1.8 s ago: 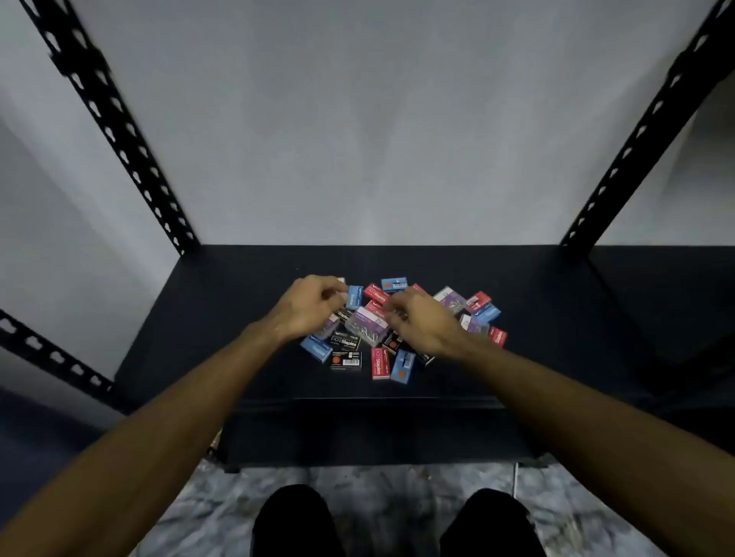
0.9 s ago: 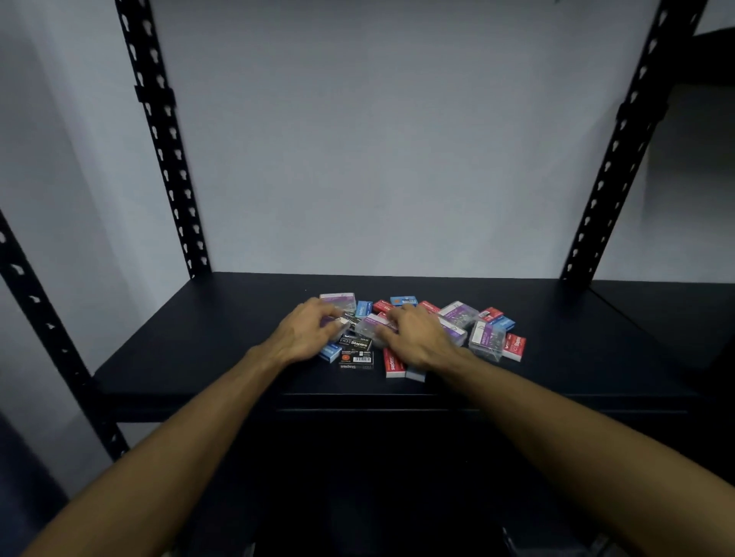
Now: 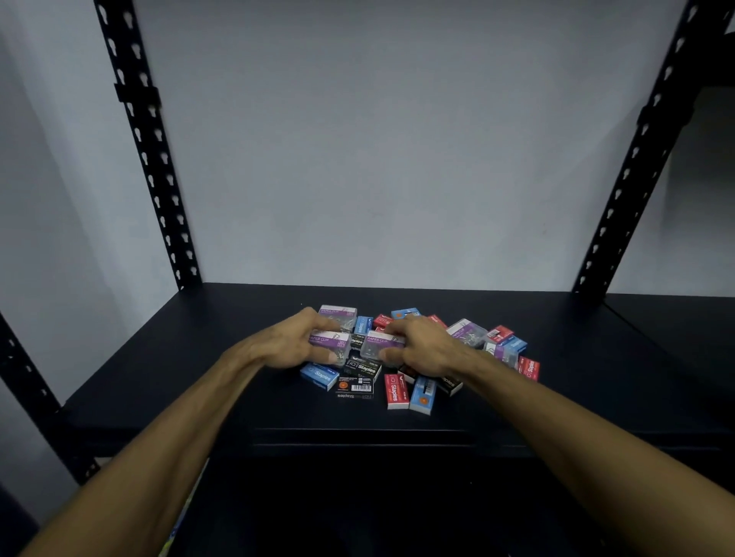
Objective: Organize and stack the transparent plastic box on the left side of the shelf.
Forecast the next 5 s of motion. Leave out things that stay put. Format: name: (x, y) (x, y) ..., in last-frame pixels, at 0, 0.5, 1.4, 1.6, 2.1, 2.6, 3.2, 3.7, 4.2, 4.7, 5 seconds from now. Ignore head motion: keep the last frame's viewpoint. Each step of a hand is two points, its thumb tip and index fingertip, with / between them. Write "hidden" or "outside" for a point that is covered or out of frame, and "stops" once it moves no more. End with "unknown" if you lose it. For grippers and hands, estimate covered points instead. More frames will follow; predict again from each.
clear paper clip box with purple label: (330, 347) (328, 341) (238, 308) (219, 316) (210, 316) stops
clear paper clip box with purple label: (381, 346) (385, 343) (310, 305) (288, 308) (266, 312) stops
clear paper clip box with purple label: (455, 351) (455, 351) (455, 351) (455, 351) (455, 351) (455, 351) (455, 351) (455, 351) (455, 351) (439, 349) (439, 344)
left hand: (335, 353)/(345, 329) (329, 354)/(337, 326) (237, 322)/(249, 299) (220, 329)/(231, 306) (214, 326)/(222, 302) (210, 325)/(219, 300) (213, 319)/(203, 285) (290, 280)/(286, 250) (356, 309)/(355, 284) (352, 321)/(349, 296) (349, 332)/(341, 304)
right hand: (377, 352)/(384, 341) (383, 351)/(384, 322) (317, 306)/(307, 292) (293, 306)/(283, 294) (272, 306)/(262, 292) (272, 306)/(261, 291) (290, 302)/(287, 277) (386, 283)/(381, 272) (439, 338)/(445, 333) (428, 356)/(438, 328) (432, 355)/(440, 321)

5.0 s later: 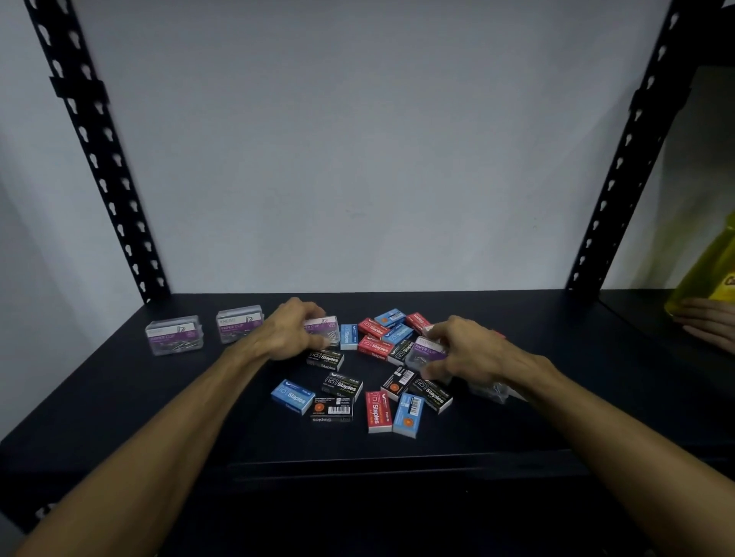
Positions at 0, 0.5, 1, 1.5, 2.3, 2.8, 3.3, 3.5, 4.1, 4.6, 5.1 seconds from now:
clear paper clip box with purple label: (322, 331) (324, 334) (326, 328) (260, 330) (183, 366) (170, 364) stops
clear paper clip box with purple label: (426, 355) (432, 357) (421, 337) (323, 324) (245, 355) (233, 354) stops
left hand: (328, 344)/(320, 314) (327, 347)/(333, 317) (331, 339)/(339, 304) (267, 342)/(276, 303) (187, 381)/(200, 345) (174, 376)/(187, 340) (172, 359)/(172, 328) (176, 328)/(176, 306) (364, 317)/(368, 303) (452, 336)/(454, 314) (454, 343)/(447, 310)
right hand: (418, 369)/(427, 330) (427, 366)/(424, 338) (419, 343)/(413, 314) (323, 332)/(317, 304) (248, 361)/(235, 343) (232, 360)/(217, 340) (231, 359)/(226, 327) (244, 348)/(245, 319) (398, 327)/(395, 311) (475, 354)/(468, 337) (499, 375)/(461, 350)

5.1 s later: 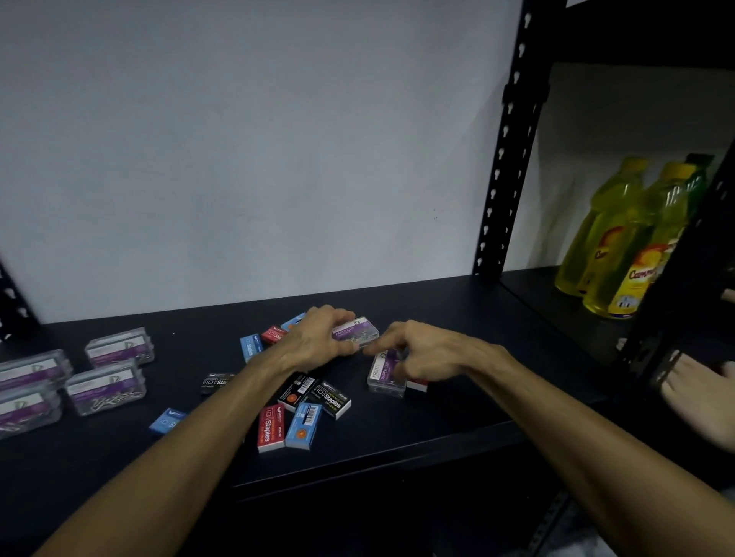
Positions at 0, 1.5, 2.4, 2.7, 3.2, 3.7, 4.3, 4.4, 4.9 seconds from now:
clear paper clip box with purple label: (356, 333) (348, 337) (225, 366) (130, 392) (12, 440) outside stops
clear paper clip box with purple label: (388, 372) (387, 360) (302, 353) (213, 371) (100, 413) (69, 433) (69, 434) (69, 435) (80, 432)
left hand: (358, 342)/(353, 309) (349, 349)/(361, 322) (216, 375)/(231, 341) (118, 402)/(136, 364) outside/(7, 418) outside outside outside (29, 362)/(32, 329)
right hand: (398, 370)/(363, 349) (392, 370)/(378, 346) (306, 360)/(293, 337) (217, 379)/(203, 353) (108, 420)/(89, 396) (74, 442)/(59, 416) (69, 443)/(60, 406) (66, 443)/(68, 398) (127, 399)/(136, 365)

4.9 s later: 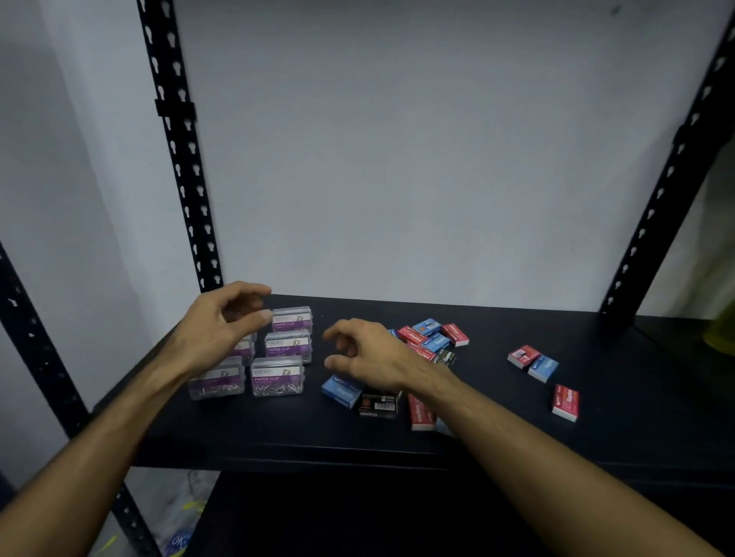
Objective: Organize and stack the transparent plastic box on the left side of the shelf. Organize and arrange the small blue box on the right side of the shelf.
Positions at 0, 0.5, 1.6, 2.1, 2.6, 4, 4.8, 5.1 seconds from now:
small blue staple box: hidden hidden (442, 340) (450, 346) (457, 347) (474, 347) (521, 336) (558, 341)
small blue staple box: (543, 368) (543, 368) (543, 368) (542, 362) (540, 358) (528, 370) (584, 350) (613, 348)
left hand: (269, 315)/(272, 292) (374, 314)/(379, 296) (448, 343)/(436, 332) (452, 346)/(457, 337) (451, 345)/(463, 335) (488, 345)/(470, 347) (516, 334)/(523, 326) (550, 339)/(559, 329)
right hand: (324, 358)/(325, 334) (419, 345)/(416, 331) (532, 362)/(539, 342) (530, 376)/(543, 350) (524, 375)/(541, 347) (534, 376)/(514, 359) (592, 351)/(573, 338) (628, 350)/(604, 340)

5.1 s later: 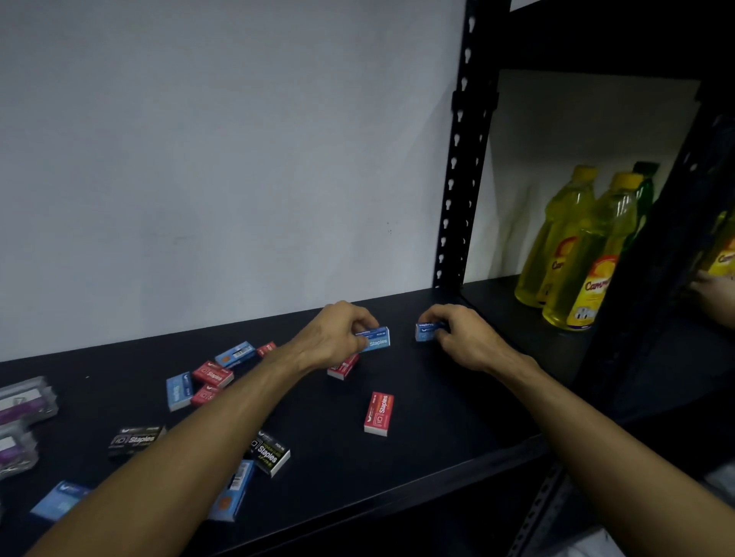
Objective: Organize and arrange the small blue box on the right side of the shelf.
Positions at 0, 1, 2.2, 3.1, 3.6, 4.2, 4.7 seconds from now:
small blue staple box: (373, 339) (396, 340) stops
left hand: (365, 339)/(376, 325) (392, 341)/(392, 321) (177, 394)/(186, 356) (197, 400)/(181, 382) (193, 401)/(187, 376) (189, 403)/(178, 382) (173, 399)/(184, 380)
right hand: (441, 330)/(421, 325) (443, 335)/(432, 311) (237, 362)/(220, 342) (248, 349)/(240, 346) (259, 348)/(240, 336) (254, 355)/(242, 344) (255, 355)/(241, 344)

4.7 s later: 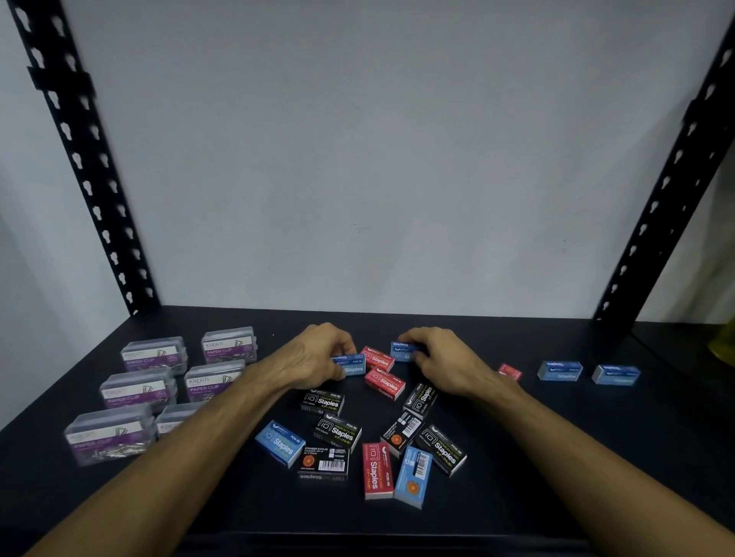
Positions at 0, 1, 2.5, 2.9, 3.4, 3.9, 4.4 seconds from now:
small blue staple box: (349, 364) (480, 358) (587, 394) (580, 398) stops
small blue staple box: (402, 351) (547, 366) (632, 395) (634, 397) (640, 408) (648, 423) (648, 423)
left hand: (347, 372)/(355, 357) (473, 366)/(486, 351) (580, 398)/(582, 387) (577, 391)/(560, 365) (450, 366)/(443, 337) (327, 429)/(331, 392) (291, 449)/(314, 414)
right hand: (416, 349)/(400, 336) (551, 366)/(538, 362) (629, 396)/(618, 387) (636, 391)/(630, 375) (571, 362)/(566, 339) (409, 451)/(385, 435) (413, 485)/(383, 461)

